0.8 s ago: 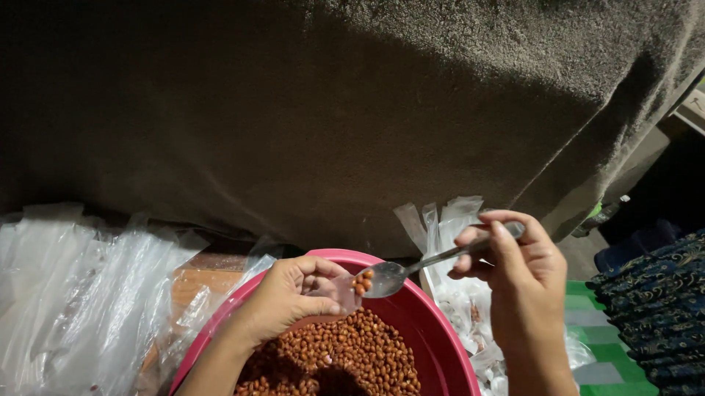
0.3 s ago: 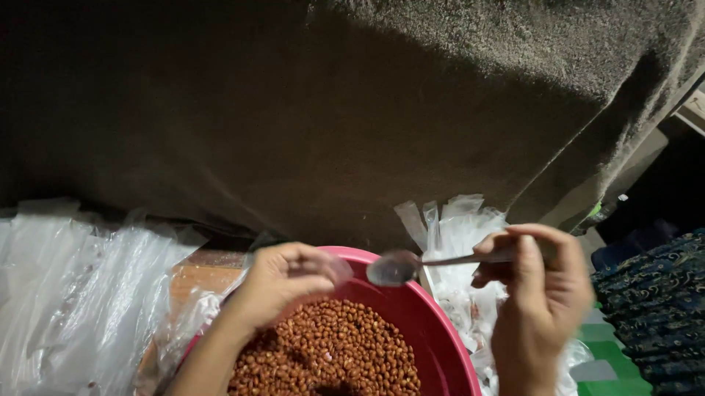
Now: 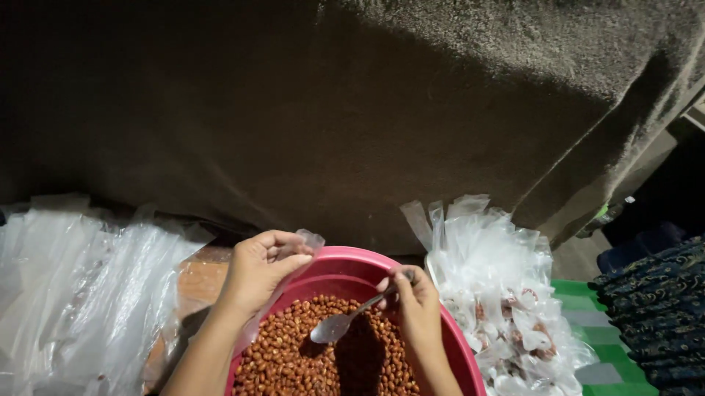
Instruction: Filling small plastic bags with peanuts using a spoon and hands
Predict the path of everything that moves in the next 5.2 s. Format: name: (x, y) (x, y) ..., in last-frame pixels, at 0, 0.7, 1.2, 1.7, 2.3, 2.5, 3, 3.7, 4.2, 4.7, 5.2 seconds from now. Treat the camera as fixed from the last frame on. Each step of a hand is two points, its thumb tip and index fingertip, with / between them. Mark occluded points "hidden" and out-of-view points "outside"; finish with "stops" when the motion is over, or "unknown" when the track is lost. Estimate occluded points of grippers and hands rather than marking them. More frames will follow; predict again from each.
metal spoon: (355, 312) (342, 302) (372, 287) (404, 237) (389, 231) (373, 233) (339, 321) (311, 325) (409, 248) (381, 231) (374, 307)
small clear plastic bag: (300, 251) (300, 262) (304, 263) (310, 262) (310, 260) (308, 257) (301, 255) (299, 258) (306, 258) stops
left hand: (305, 261)/(304, 243) (303, 272)/(306, 255) (308, 272)/(309, 257) (310, 269)/(312, 253) stops
right hand: (399, 275)/(390, 274) (383, 278)/(377, 277) (430, 268)/(420, 261) (474, 224)/(467, 217) (451, 213)/(443, 205) (417, 216)/(404, 210) (383, 281)/(371, 278) (363, 290)/(350, 287) (478, 228)/(467, 223) (441, 204)/(430, 200) (434, 273)/(419, 264)

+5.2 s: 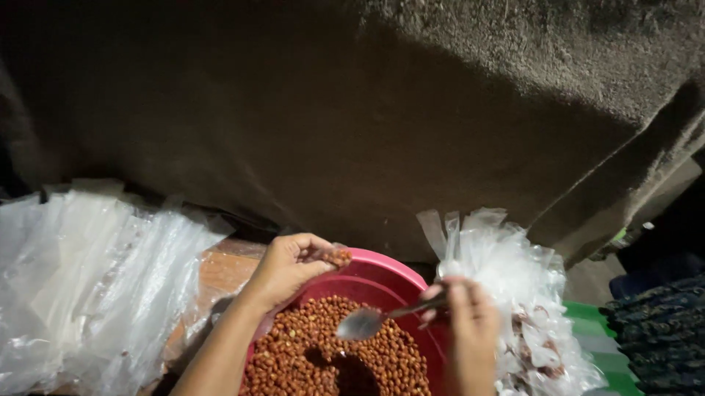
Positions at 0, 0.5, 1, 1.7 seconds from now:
metal spoon: (391, 315) (338, 352) (309, 343) (397, 309)
right hand: (454, 287)/(439, 277) (394, 313)/(380, 313) (367, 319)/(357, 319) (465, 305)/(451, 295)

